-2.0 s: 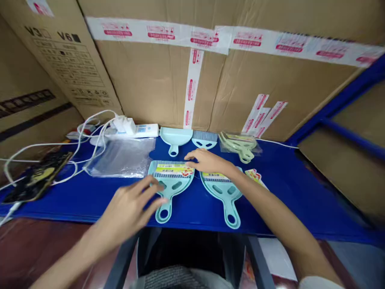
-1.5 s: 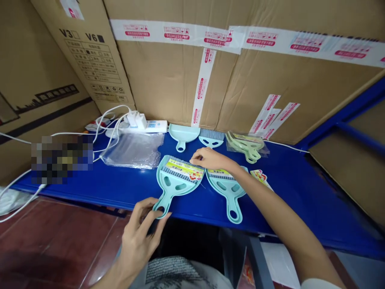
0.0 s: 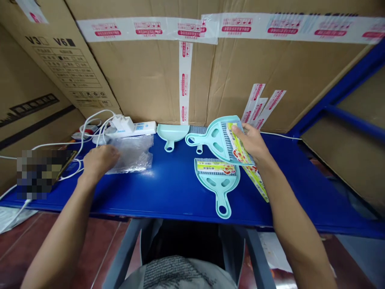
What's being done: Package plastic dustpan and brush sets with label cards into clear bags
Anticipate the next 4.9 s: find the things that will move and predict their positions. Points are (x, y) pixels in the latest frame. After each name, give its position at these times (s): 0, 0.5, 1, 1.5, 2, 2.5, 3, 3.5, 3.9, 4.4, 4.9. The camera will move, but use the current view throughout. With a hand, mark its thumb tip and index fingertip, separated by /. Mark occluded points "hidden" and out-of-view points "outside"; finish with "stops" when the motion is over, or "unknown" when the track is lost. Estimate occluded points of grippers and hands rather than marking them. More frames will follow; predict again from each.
light blue dustpan and brush set with label card: (223, 140) (225, 138) (244, 130) (235, 131) (203, 148) (195, 165) (202, 151) (200, 151) (198, 153) (190, 153) (186, 147)
clear plastic bag: hidden (127, 162) (177, 159) (180, 176) (162, 170) (168, 178) (170, 167) (175, 177) (171, 163) (168, 165) (163, 160)
right hand: (229, 126)/(231, 128) (233, 125)/(236, 127) (254, 116)/(255, 120) (242, 112)/(247, 108) (200, 126)/(205, 123) (200, 143)/(204, 139) (210, 135)/(214, 135) (208, 136)/(214, 133) (204, 138)/(210, 136) (203, 140)/(209, 135) (196, 155)/(192, 138)

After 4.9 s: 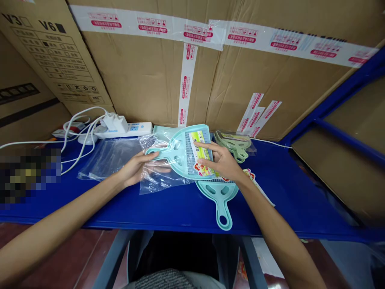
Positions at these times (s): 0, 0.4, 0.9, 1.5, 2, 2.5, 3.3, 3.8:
clear plastic bag: (162, 166) (159, 156) (168, 155) (170, 161) (170, 162) (170, 162) (172, 160) (173, 160)
left hand: (162, 153)/(168, 145) (156, 149)/(161, 142) (158, 148)/(165, 141) (160, 152)/(167, 145) (162, 152)/(165, 149) (162, 152)/(165, 148) (161, 151)/(166, 145) (163, 151)/(168, 148)
right hand: (198, 162)/(194, 143) (187, 165)/(190, 141) (192, 163)/(193, 137) (197, 154)/(200, 140) (197, 158)/(204, 133) (199, 158)/(194, 141) (195, 161)/(194, 138) (204, 145)/(201, 144)

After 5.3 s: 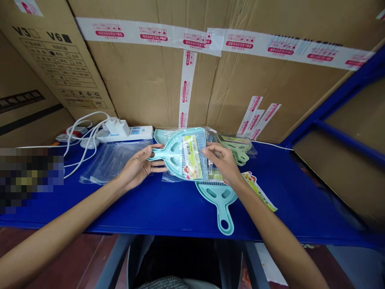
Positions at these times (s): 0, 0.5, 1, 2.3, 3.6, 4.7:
light blue dustpan and brush set with label card: (183, 154) (186, 158) (258, 132) (236, 142) stops
light blue dustpan and brush set with label card: (218, 193) (218, 193) (218, 193) (218, 193) (210, 194) (199, 195)
clear plastic bag: (189, 155) (192, 158) (260, 134) (237, 142) stops
left hand: (156, 147)/(163, 145) (159, 149)/(166, 148) (161, 152)/(171, 148) (163, 155)/(171, 152) (205, 230)/(206, 227) (167, 213)/(170, 212)
right hand: (204, 150)/(204, 153) (199, 156)/(203, 152) (256, 118)/(253, 116) (240, 159)/(238, 154) (209, 190)/(209, 166) (207, 179)/(201, 165)

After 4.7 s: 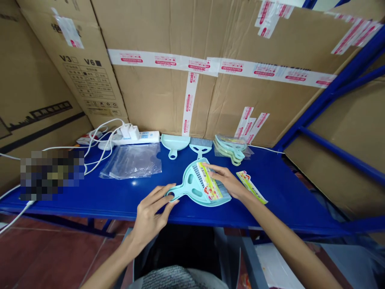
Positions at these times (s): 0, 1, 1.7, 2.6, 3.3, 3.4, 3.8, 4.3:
light blue dustpan and brush set with label card: (202, 183) (198, 180) (214, 156) (238, 164) (205, 185) (198, 187) (192, 177) (199, 161)
clear plastic bag: (132, 161) (132, 161) (158, 189) (183, 197) (184, 203) (179, 198) (169, 180) (177, 158)
left hand: (175, 200)/(178, 199) (171, 185)/(171, 184) (141, 201)/(155, 192) (198, 177)/(200, 190) (204, 182)/(205, 187) (205, 181)/(206, 188) (197, 166)/(204, 164) (174, 141)/(179, 142)
right hand: (208, 174)/(202, 164) (214, 196)/(205, 161) (223, 173)/(230, 146) (256, 184)/(241, 144) (226, 193)/(201, 162) (220, 194)/(197, 163) (208, 188)/(199, 156) (210, 178)/(213, 146)

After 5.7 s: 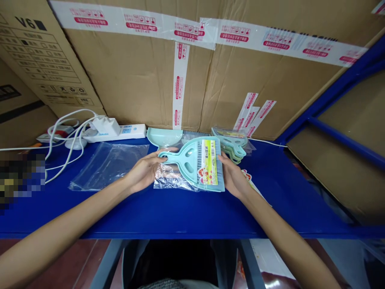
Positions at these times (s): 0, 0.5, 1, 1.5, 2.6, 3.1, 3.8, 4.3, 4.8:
light blue dustpan and brush set with label card: (199, 163) (190, 163) (190, 161) (193, 169) (194, 165) (188, 160) (241, 126) (220, 131) (212, 134)
clear plastic bag: (179, 167) (188, 166) (189, 166) (195, 172) (197, 167) (195, 161) (243, 126) (223, 130) (215, 133)
left hand: (169, 159)/(176, 145) (165, 152)/(172, 147) (162, 148)/(171, 142) (167, 152)/(176, 147) (166, 151)/(174, 146) (166, 150)/(173, 146) (168, 151)/(177, 147) (169, 151)/(177, 148) (165, 153)/(170, 151)
right hand: (216, 154)/(214, 143) (217, 157)/(213, 151) (217, 159)/(223, 147) (217, 159)/(219, 160) (208, 172)/(211, 153) (214, 152)/(218, 146) (247, 112)/(240, 114) (240, 123)/(241, 125) (242, 147)/(240, 145)

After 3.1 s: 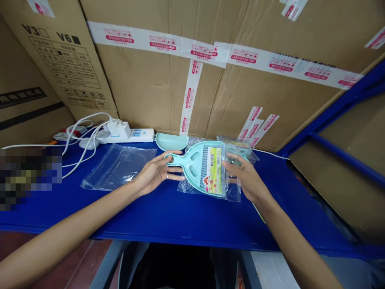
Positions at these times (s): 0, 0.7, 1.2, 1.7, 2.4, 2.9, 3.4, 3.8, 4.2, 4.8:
light blue dustpan and brush set with label card: (203, 168) (247, 139) (229, 143) (225, 146) stops
clear plastic bag: (209, 169) (249, 139) (231, 142) (227, 146) stops
light blue dustpan: (171, 142) (171, 142) (171, 142) (171, 142) (170, 144) (187, 173) (191, 179) stops
small light blue brush: (199, 146) (199, 146) (199, 146) (199, 146) (202, 146) (219, 183) (226, 173) (228, 169) (225, 164) (222, 163)
left hand: (175, 157)/(181, 153) (178, 157)/(185, 154) (178, 157)/(185, 155) (174, 159)/(178, 157) (171, 163)/(167, 166) (157, 174)/(157, 174) (166, 177)/(170, 170) stops
right hand: (220, 161)/(223, 155) (250, 124)/(244, 126) (244, 135)/(244, 137) (246, 158)/(244, 156) (220, 151)/(214, 148) (233, 152)/(233, 149) (247, 152)/(248, 149) (242, 148)/(238, 145) (239, 145)/(236, 136) (221, 162)/(223, 162)

